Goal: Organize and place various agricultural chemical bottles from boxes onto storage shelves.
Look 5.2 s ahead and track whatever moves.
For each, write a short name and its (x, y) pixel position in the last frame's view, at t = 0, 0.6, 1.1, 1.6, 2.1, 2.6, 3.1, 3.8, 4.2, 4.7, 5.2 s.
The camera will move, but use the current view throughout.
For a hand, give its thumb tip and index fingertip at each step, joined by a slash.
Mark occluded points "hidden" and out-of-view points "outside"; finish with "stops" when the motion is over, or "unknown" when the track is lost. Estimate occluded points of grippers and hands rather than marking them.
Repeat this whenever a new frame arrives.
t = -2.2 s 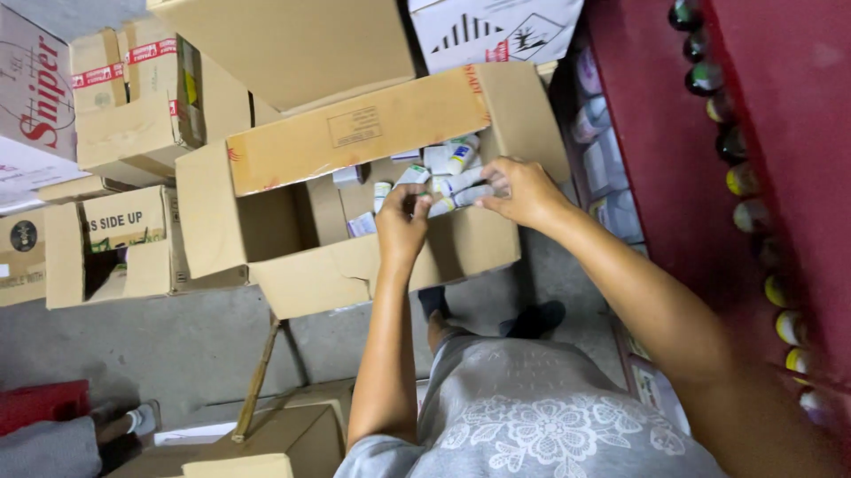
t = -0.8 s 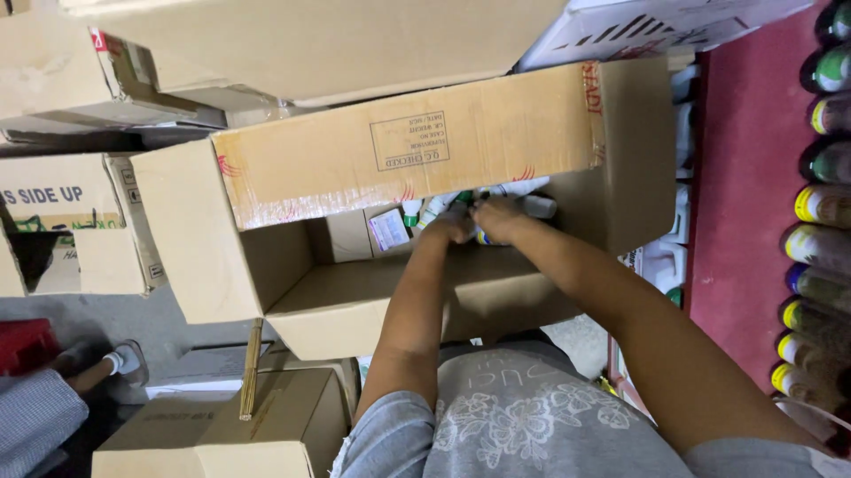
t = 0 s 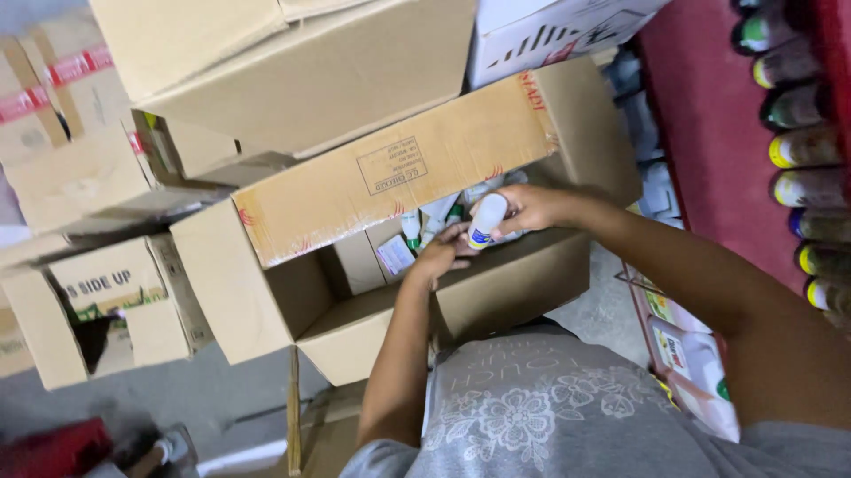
small beige bottle with blue and yellow label: (487, 220) (647, 223) outside hidden hidden hidden hidden outside outside hidden hidden
left hand: (466, 237)/(473, 229) (572, 206)/(590, 188) outside outside outside outside outside outside outside outside outside
right hand: (496, 241)/(475, 220) (630, 230)/(627, 167) outside unknown

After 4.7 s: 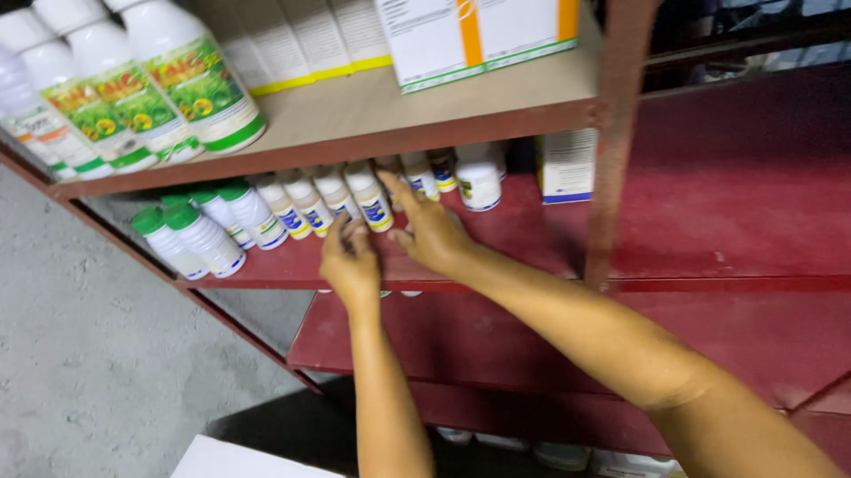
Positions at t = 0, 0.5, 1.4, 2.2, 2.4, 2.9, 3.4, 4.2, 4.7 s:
left hand: (366, 235)/(350, 220) (486, 323)/(462, 300) outside outside outside outside outside outside outside
right hand: (395, 234)/(387, 170) (541, 322)/(557, 230) outside outside outside outside outside outside outside

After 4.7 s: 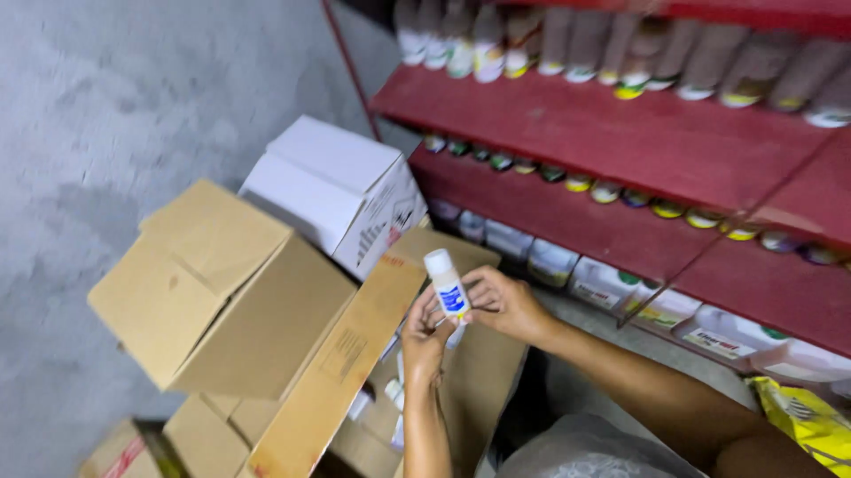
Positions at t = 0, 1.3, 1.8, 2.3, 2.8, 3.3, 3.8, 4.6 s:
small beige bottle with blue and yellow label: (447, 284) outside outside outside outside outside outside outside
left hand: (458, 320)/(441, 285) (680, 41)/outside outside outside outside outside outside outside
right hand: (468, 316)/(464, 284) (693, 34)/outside outside outside outside outside outside (554, 11)/outside

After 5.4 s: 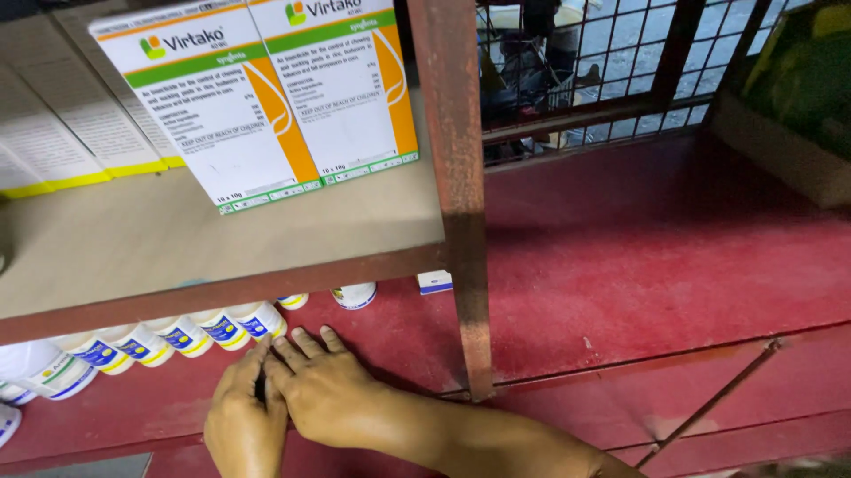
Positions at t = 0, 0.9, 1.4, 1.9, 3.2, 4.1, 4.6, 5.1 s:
left hand: (274, 371)/(265, 337) (334, 456)/(313, 439) outside outside outside outside outside outside
right hand: (288, 394)/(270, 355) outside/(392, 410) outside outside outside outside outside outside

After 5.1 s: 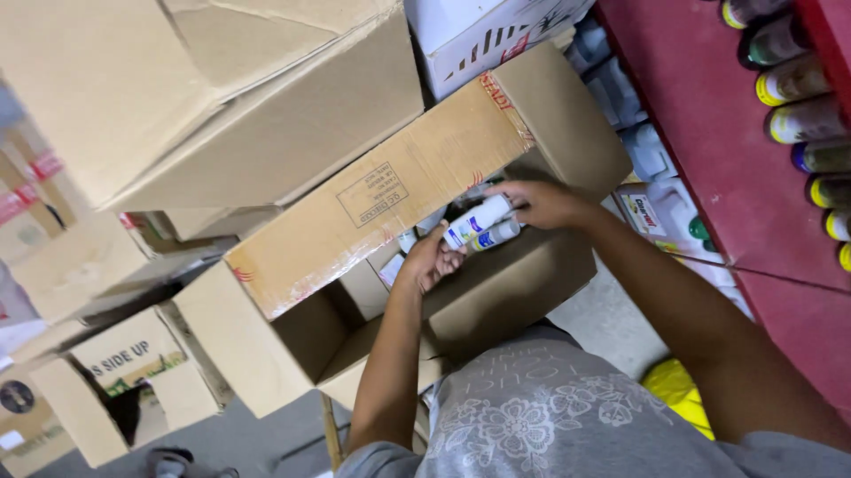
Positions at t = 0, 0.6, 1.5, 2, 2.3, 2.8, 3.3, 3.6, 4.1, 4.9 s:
small white bottle with clear cap and blue-striped label: (477, 220) (512, 242) (788, 228) outside outside outside outside outside outside outside
left hand: (445, 223)/(458, 235) (458, 248)/(495, 264) (693, 241)/(717, 240) outside outside outside outside outside outside outside
right hand: (518, 218)/(488, 194) (558, 237)/(542, 192) outside outside outside unknown

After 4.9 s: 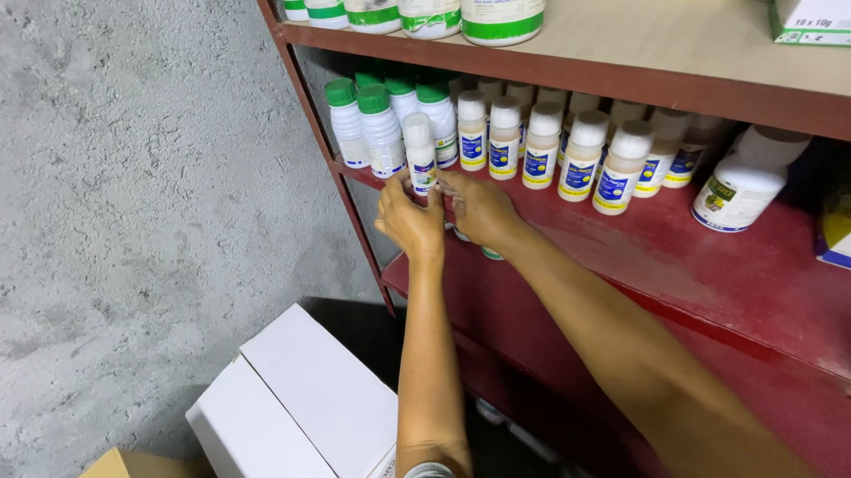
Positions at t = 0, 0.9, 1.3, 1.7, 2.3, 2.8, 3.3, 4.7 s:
left hand: (439, 189)/(409, 173) (533, 472)/(518, 459) outside outside outside outside outside outside
right hand: (457, 200)/(437, 168) outside/(528, 445) outside outside outside outside outside outside

